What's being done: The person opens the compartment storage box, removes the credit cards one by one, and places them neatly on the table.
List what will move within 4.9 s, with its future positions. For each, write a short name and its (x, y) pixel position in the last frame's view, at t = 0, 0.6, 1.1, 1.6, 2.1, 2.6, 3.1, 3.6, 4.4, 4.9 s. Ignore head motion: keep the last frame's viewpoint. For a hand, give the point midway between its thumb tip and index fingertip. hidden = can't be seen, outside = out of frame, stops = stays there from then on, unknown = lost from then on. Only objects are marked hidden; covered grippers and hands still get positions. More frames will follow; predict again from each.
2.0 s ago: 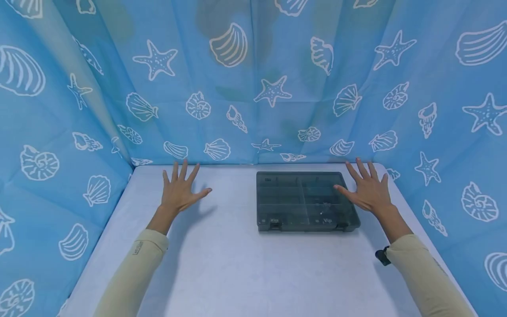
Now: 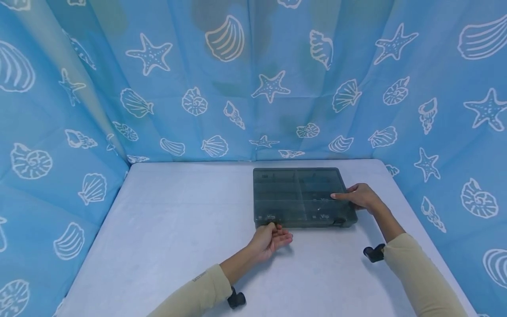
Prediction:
left hand: (283, 224) (287, 227) (338, 222) (343, 222) (346, 230) (268, 190) (259, 198) (256, 180) (256, 134) (256, 133)
right hand: (342, 192) (342, 192) (342, 193) (342, 193) (343, 193) (351, 195) (350, 201) (357, 179) (352, 130) (346, 130)

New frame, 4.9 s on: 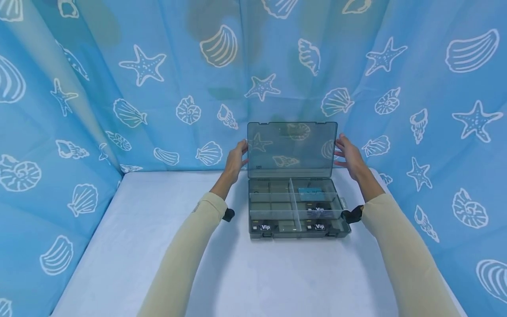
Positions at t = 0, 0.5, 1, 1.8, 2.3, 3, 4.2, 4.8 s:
black VIP card: (265, 227) (265, 227) (265, 227) (271, 232) (278, 232) (279, 232) (272, 218) (231, 188)
left hand: (250, 141) (256, 172) (264, 204) (272, 205) (270, 208) (267, 206) (266, 208) (224, 184)
right hand: (340, 138) (343, 181) (345, 202) stops

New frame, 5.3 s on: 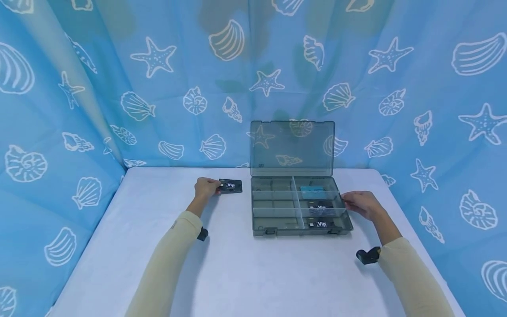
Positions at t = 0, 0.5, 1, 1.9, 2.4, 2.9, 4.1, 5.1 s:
black VIP card: (321, 207) (321, 207) (321, 207) (321, 207) (324, 206) (327, 202) (325, 204) (333, 201)
left hand: (224, 182) (227, 186) (230, 174) (307, 182) (309, 185) (329, 196) (325, 184) (309, 182)

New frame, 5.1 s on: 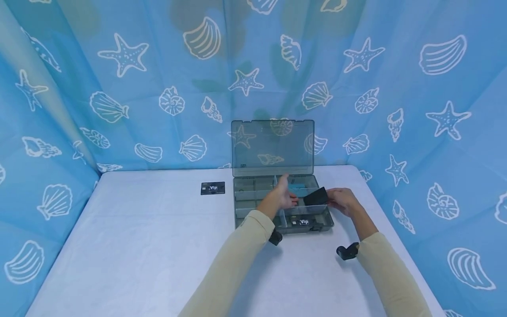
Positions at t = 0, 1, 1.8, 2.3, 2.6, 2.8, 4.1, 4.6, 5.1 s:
black VIP card: (315, 198) (311, 200) (316, 199) (321, 198) (318, 198) (316, 198) (279, 182) (251, 184) (220, 190)
left hand: (291, 180) (298, 179) (315, 184) (321, 188) (316, 186) (316, 188) (275, 174) (248, 174) (217, 180)

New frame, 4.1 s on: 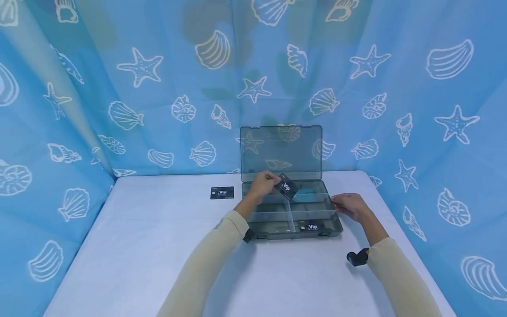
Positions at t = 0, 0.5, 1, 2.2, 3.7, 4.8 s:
black VIP card: (287, 186) (259, 188) (229, 193) (221, 205) stops
left hand: (282, 179) (256, 178) (226, 184) (220, 199) (265, 184) (311, 202)

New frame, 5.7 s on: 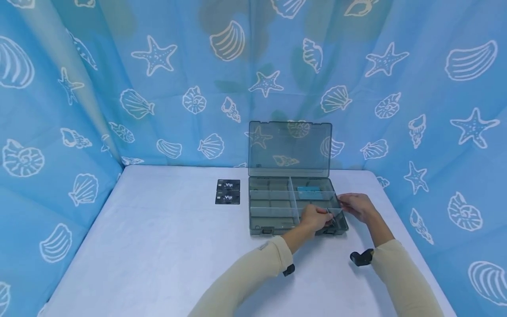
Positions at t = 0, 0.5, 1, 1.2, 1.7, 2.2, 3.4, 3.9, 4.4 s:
translucent gray compartment storage box: (295, 205) (296, 204) (295, 205) (295, 205) (296, 205) (296, 205) (296, 205) (295, 207) (293, 222)
black VIP card: (333, 218) (318, 208) (245, 194) (234, 203) (228, 212) (227, 213) (227, 210) (234, 214) (234, 214)
left hand: (332, 212) (308, 202) (239, 189) (228, 200) (223, 208) (222, 210) (225, 200) (254, 200) (259, 202)
right hand: (340, 196) (340, 195) (339, 195) (339, 195) (339, 196) (339, 196) (339, 196) (339, 199) (341, 213)

